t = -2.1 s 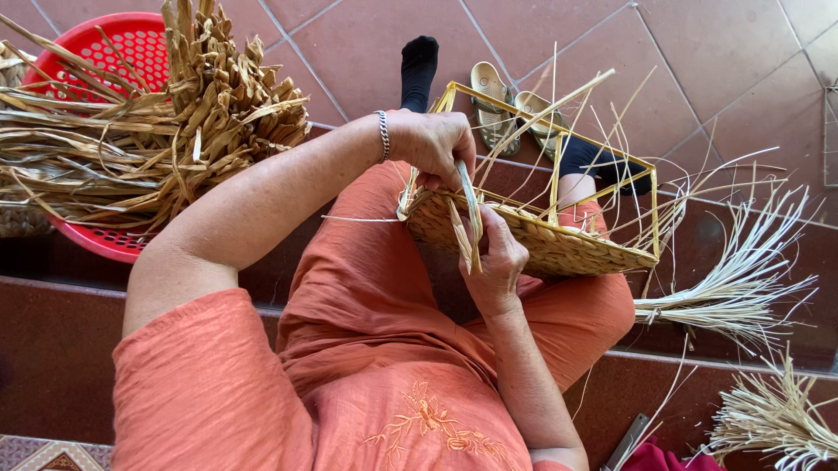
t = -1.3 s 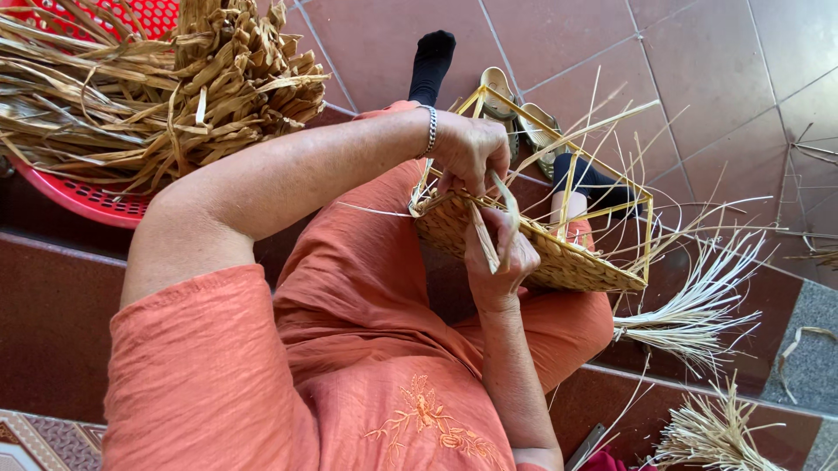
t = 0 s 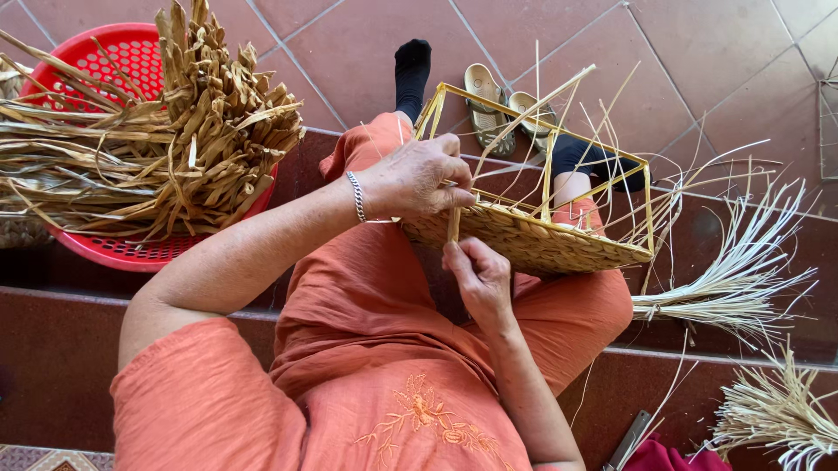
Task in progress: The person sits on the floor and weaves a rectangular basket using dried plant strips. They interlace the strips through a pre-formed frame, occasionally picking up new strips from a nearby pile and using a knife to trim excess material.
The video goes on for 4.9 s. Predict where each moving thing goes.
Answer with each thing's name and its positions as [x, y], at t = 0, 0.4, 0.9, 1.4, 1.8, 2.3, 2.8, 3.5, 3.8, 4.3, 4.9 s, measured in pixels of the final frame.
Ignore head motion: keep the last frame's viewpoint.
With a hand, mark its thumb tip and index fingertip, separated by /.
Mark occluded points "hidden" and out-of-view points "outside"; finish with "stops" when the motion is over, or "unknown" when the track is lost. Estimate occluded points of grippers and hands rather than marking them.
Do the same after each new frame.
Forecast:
flat dried plant weaving strip: [453, 235] [463, 252] [504, 270] [512, 274] [490, 264] [468, 225] [470, 225] [474, 223] [478, 221] [471, 249] [470, 247]
left hand: [466, 201]/[462, 189] [453, 186]/[442, 186] [446, 152]/[449, 157] [421, 148]/[449, 160] [457, 186]/[467, 158] [456, 168]/[466, 161] [457, 177]/[462, 170] [473, 188]/[482, 181] [474, 201]/[477, 186] [454, 187]/[487, 194] [459, 201]/[471, 195]
right hand: [449, 248]/[449, 260] [468, 271]/[473, 286] [523, 285]/[508, 270] [553, 242]/[534, 257] [503, 201]/[498, 226] [475, 224]/[473, 206] [463, 240]/[458, 203] [462, 206]/[471, 203] [462, 204]/[468, 201] [470, 296]/[477, 298] [477, 228]/[473, 229]

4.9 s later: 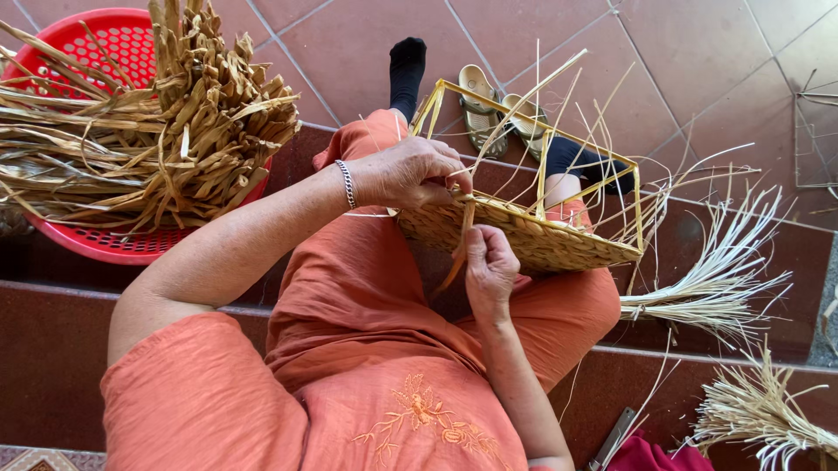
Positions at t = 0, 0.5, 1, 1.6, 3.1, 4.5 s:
flat dried plant weaving strip: [462, 246] [433, 249] [487, 252] [530, 245] [475, 185] [474, 248]
left hand: [453, 199]/[465, 193] [450, 209]/[446, 200] [463, 187]/[456, 181] [453, 192]/[478, 171] [474, 159]/[474, 157] [455, 198]/[473, 201]
right hand: [470, 227]/[466, 227] [432, 252]/[430, 263] [492, 253]/[496, 241] [542, 263]/[536, 243] [491, 213]/[490, 207] [484, 270]/[489, 278]

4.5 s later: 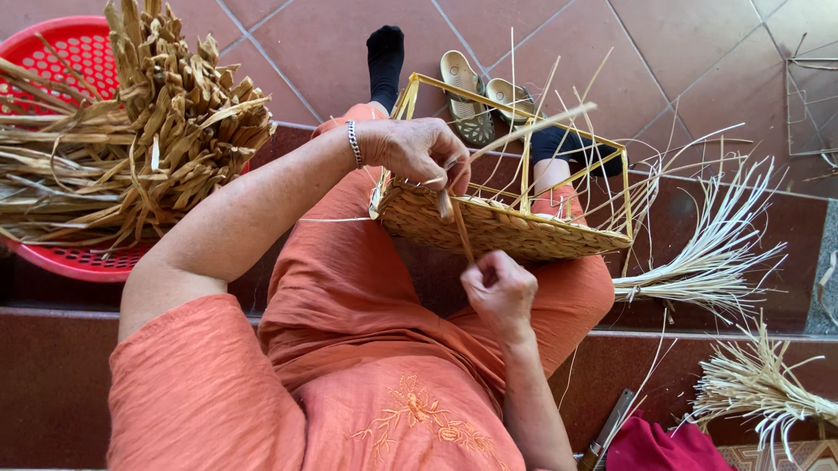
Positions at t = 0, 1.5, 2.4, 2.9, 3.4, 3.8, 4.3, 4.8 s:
flat dried plant weaving strip: [465, 241] [464, 226] [492, 226] [500, 251] [498, 233] [486, 173] stops
left hand: [441, 192]/[459, 194] [471, 174]/[463, 186] [447, 196]/[458, 188] [454, 164]/[485, 168] [477, 180]/[479, 123] [471, 166]/[472, 155] [458, 196]/[462, 185] [462, 201]/[466, 195]
right hand: [476, 262]/[481, 269] [466, 227]/[475, 237] [495, 229]/[497, 224] [510, 256]/[508, 236] [518, 212]/[513, 236] [514, 202]/[497, 197] [465, 222]/[465, 206] [461, 206]/[467, 208]

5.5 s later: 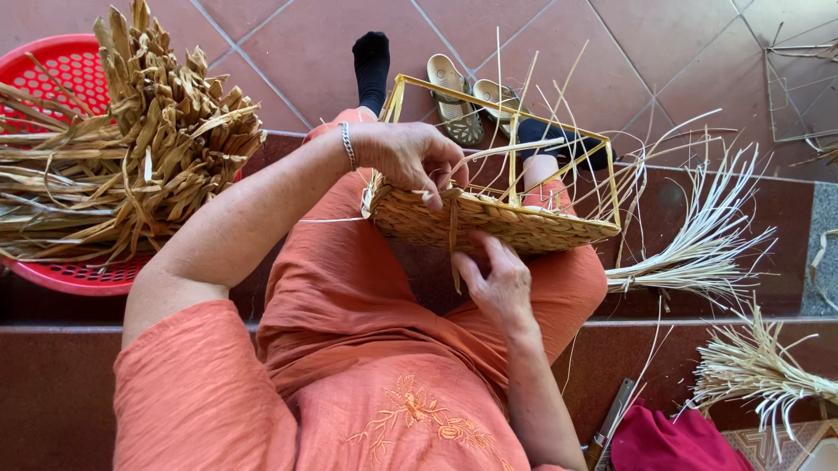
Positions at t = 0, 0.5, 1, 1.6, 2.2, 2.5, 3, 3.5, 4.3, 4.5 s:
flat dried plant weaving strip: [453, 242] [456, 233] [467, 249] [466, 263] [455, 257] [455, 219] [507, 244] [473, 201] [459, 182] [454, 180]
left hand: [435, 209]/[463, 190] [440, 205]/[446, 194] [444, 206]/[449, 198] [415, 233]/[418, 235] [447, 215]/[449, 210] [445, 218]/[438, 218] [387, 144]/[392, 131] [461, 174]/[460, 150] [469, 181]/[467, 168] [469, 185]/[473, 171]
right hand: [459, 258]/[475, 238] [455, 242]/[455, 255] [473, 256]/[470, 271] [461, 217]/[456, 214] [459, 214]/[462, 215] [462, 219]/[463, 223] [519, 250]/[512, 226] [488, 205]/[482, 230] [469, 228]/[473, 208] [463, 232]/[465, 210]

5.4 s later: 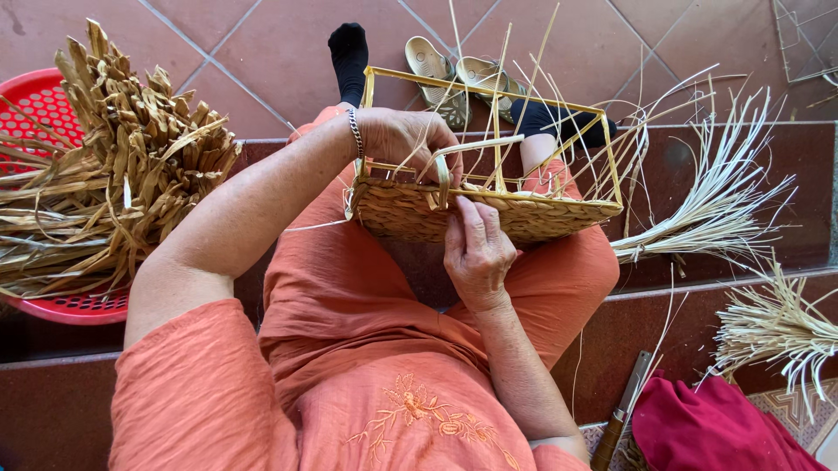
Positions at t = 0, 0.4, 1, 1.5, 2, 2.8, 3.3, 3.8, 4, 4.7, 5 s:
flat dried plant weaving strip: [443, 177] [451, 180] [469, 230] [466, 208] [459, 222] [476, 178] [456, 167] [467, 173] [458, 168] [458, 176] [453, 190]
left hand: [449, 189]/[454, 186] [451, 186]/[452, 179] [448, 186]/[462, 193] [462, 182]/[454, 182] [458, 179]/[453, 183] [457, 180]/[480, 134] [457, 170]/[459, 169] [453, 192]/[457, 182] [448, 185]/[461, 181] [450, 192]/[459, 191] [452, 179]/[453, 183]
right hand: [455, 214]/[462, 195] [448, 205]/[459, 196] [487, 264]/[491, 264] [460, 207]/[465, 214] [465, 234]/[469, 242] [486, 179]/[481, 197] [459, 214]/[462, 198] [456, 217]/[456, 200] [456, 213]/[461, 198] [450, 207]/[461, 199] [453, 212]/[458, 217]

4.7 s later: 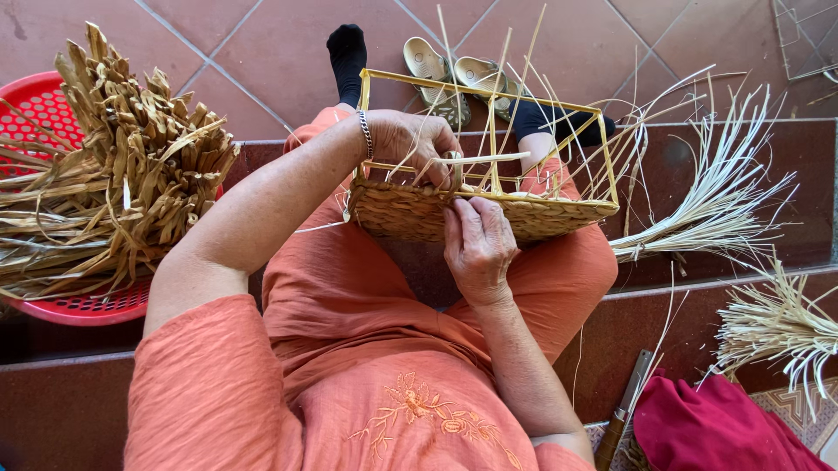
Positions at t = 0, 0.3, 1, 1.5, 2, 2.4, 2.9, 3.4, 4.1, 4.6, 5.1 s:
flat dried plant weaving strip: [456, 175] [451, 189] [452, 213] [463, 222] [464, 205] [466, 181] [466, 170] [469, 182] [460, 185] [469, 219] [467, 212]
left hand: [449, 191]/[457, 191] [450, 178]/[451, 182] [407, 180]/[448, 180] [445, 205]/[446, 194] [428, 141]/[458, 122] [461, 180]/[470, 148] [471, 164]/[475, 158] [462, 191]/[476, 183] [464, 191]/[466, 190] [461, 190]/[477, 192] [459, 207]/[476, 197]
right hand: [448, 206]/[459, 198] [451, 212]/[457, 216] [453, 224]/[457, 224] [473, 230]/[475, 234] [491, 199]/[488, 191] [469, 166]/[492, 153] [472, 215]/[475, 198] [472, 224]/[467, 200] [466, 215]/[478, 204] [477, 240]/[483, 245] [468, 224]/[466, 230]

